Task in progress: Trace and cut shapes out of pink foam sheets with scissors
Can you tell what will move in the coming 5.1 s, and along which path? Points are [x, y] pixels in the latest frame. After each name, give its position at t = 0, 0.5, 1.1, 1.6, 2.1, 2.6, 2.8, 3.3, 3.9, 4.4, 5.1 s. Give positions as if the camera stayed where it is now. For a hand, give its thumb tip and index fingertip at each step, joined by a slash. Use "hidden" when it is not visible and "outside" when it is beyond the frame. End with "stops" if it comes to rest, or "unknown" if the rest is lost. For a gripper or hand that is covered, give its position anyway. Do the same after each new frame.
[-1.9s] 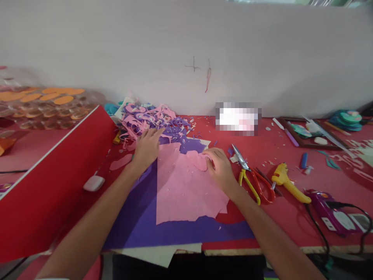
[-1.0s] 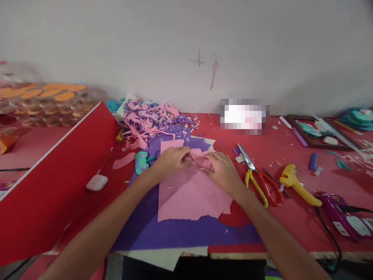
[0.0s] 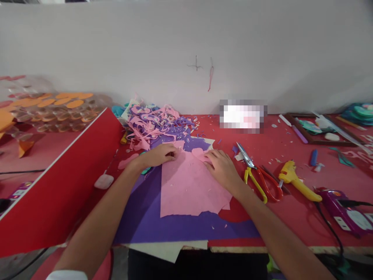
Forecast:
small pink foam template: [199, 155] [199, 154] [199, 155] [199, 155] [199, 154] [199, 154] [199, 155] [201, 160] [201, 158] [197, 157] [208, 151]
left hand: [174, 155]/[174, 157] [175, 147]/[178, 147] [186, 165]/[185, 169] [186, 160]/[187, 158] [179, 151]/[183, 151] [191, 164]/[192, 167] [182, 149]/[184, 149] [196, 159]/[198, 160] [194, 156]/[196, 158] [163, 142]/[168, 136] [170, 143]/[175, 140]
right hand: [207, 162]/[203, 157] [207, 161]/[203, 157] [207, 162]/[202, 157] [206, 162]/[202, 157] [207, 162]/[203, 157] [206, 162]/[203, 157] [206, 162]/[203, 157] [204, 163]/[197, 156] [207, 161]/[197, 156] [209, 161]/[198, 156] [217, 151]/[213, 146]

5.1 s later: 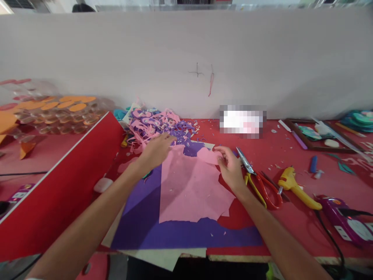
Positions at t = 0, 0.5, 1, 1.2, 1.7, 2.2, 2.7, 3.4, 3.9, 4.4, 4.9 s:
small pink foam template: [208, 156] [202, 167] stops
left hand: [170, 147]/[176, 144] [182, 147]/[184, 148] [182, 147]/[182, 149] [183, 149]/[184, 148] [176, 152]/[182, 150] [176, 143]/[185, 138] [181, 139]/[186, 137] [197, 146]/[200, 145] [175, 135]/[183, 129] [190, 153]/[191, 156] [190, 149]/[192, 150]
right hand: [217, 156]/[214, 151] [210, 166]/[201, 165] [210, 167]/[201, 164] [210, 167]/[200, 162] [210, 166]/[200, 159] stops

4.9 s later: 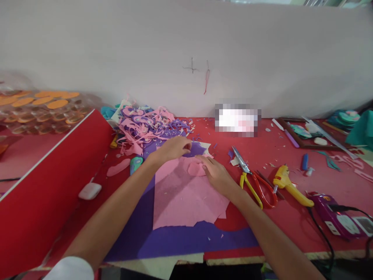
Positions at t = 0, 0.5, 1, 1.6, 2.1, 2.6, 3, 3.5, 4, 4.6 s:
small pink foam template: [196, 168] [196, 168] [196, 168] [197, 168] [197, 167] [197, 168] [202, 164] [199, 163] [195, 162] [198, 160]
left hand: [185, 149]/[187, 150] [172, 139]/[180, 136] [183, 154]/[184, 158] [189, 160]/[190, 162] [173, 141]/[179, 140] [177, 144]/[181, 143] [194, 161]/[191, 162] [190, 160]/[192, 157] [188, 159]/[191, 156] [195, 169]/[196, 166]
right hand: [206, 166]/[195, 157] [206, 167]/[195, 158] [206, 166]/[196, 157] [206, 166]/[195, 158] [206, 167]/[195, 158] [204, 165]/[196, 155] [211, 158]/[205, 150] [221, 154]/[214, 149] [208, 167]/[196, 167] [207, 166]/[198, 168]

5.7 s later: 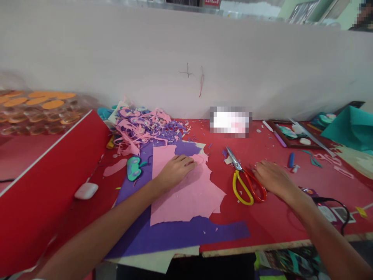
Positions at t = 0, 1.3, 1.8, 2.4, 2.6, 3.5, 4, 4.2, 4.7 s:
thin reddish pencil: hidden [210, 149] [209, 153] [203, 144] [202, 143] [198, 150] stops
left hand: [188, 168]/[196, 165] [190, 171]/[195, 169] [192, 173]/[195, 169] [196, 177]/[199, 170] [199, 177]/[200, 169] stops
right hand: [257, 169]/[258, 173] [215, 141]/[213, 144] [211, 146]/[209, 137] [204, 142]/[204, 142] [198, 144]/[197, 148] [192, 154]/[194, 155] [193, 154]/[194, 156] [193, 154]/[195, 156] [195, 154]/[197, 155]

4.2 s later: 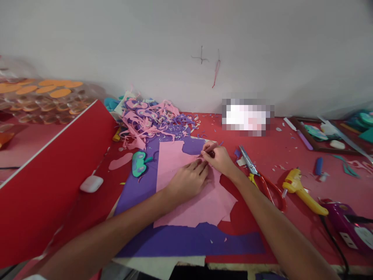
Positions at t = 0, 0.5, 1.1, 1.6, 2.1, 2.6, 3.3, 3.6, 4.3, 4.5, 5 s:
thin reddish pencil: [209, 149] [210, 149] [211, 149] [212, 147] [214, 147] [214, 147] [215, 147] [216, 147] [219, 150] stops
right hand: [202, 151]/[204, 154] [204, 151]/[207, 153] [206, 151]/[207, 152] [206, 150]/[209, 152] [208, 148]/[210, 150] [209, 148]/[212, 150] [210, 150]/[213, 151] [211, 150]/[214, 152] [214, 154]/[214, 155] stops

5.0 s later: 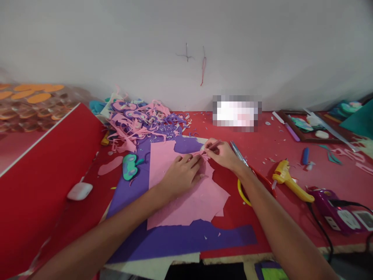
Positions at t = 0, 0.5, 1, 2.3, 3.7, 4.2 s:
thin reddish pencil: [212, 147] [211, 148] [211, 148] [215, 156] [217, 152] [214, 156]
left hand: [205, 175]/[203, 161] [206, 176]/[203, 161] [206, 175]/[204, 161] [193, 165]/[204, 163] stops
right hand: [207, 150]/[206, 152] [207, 153]/[206, 154] [208, 154]/[209, 156] [209, 160]/[210, 162] [209, 155]/[211, 158] [207, 159]/[208, 161]

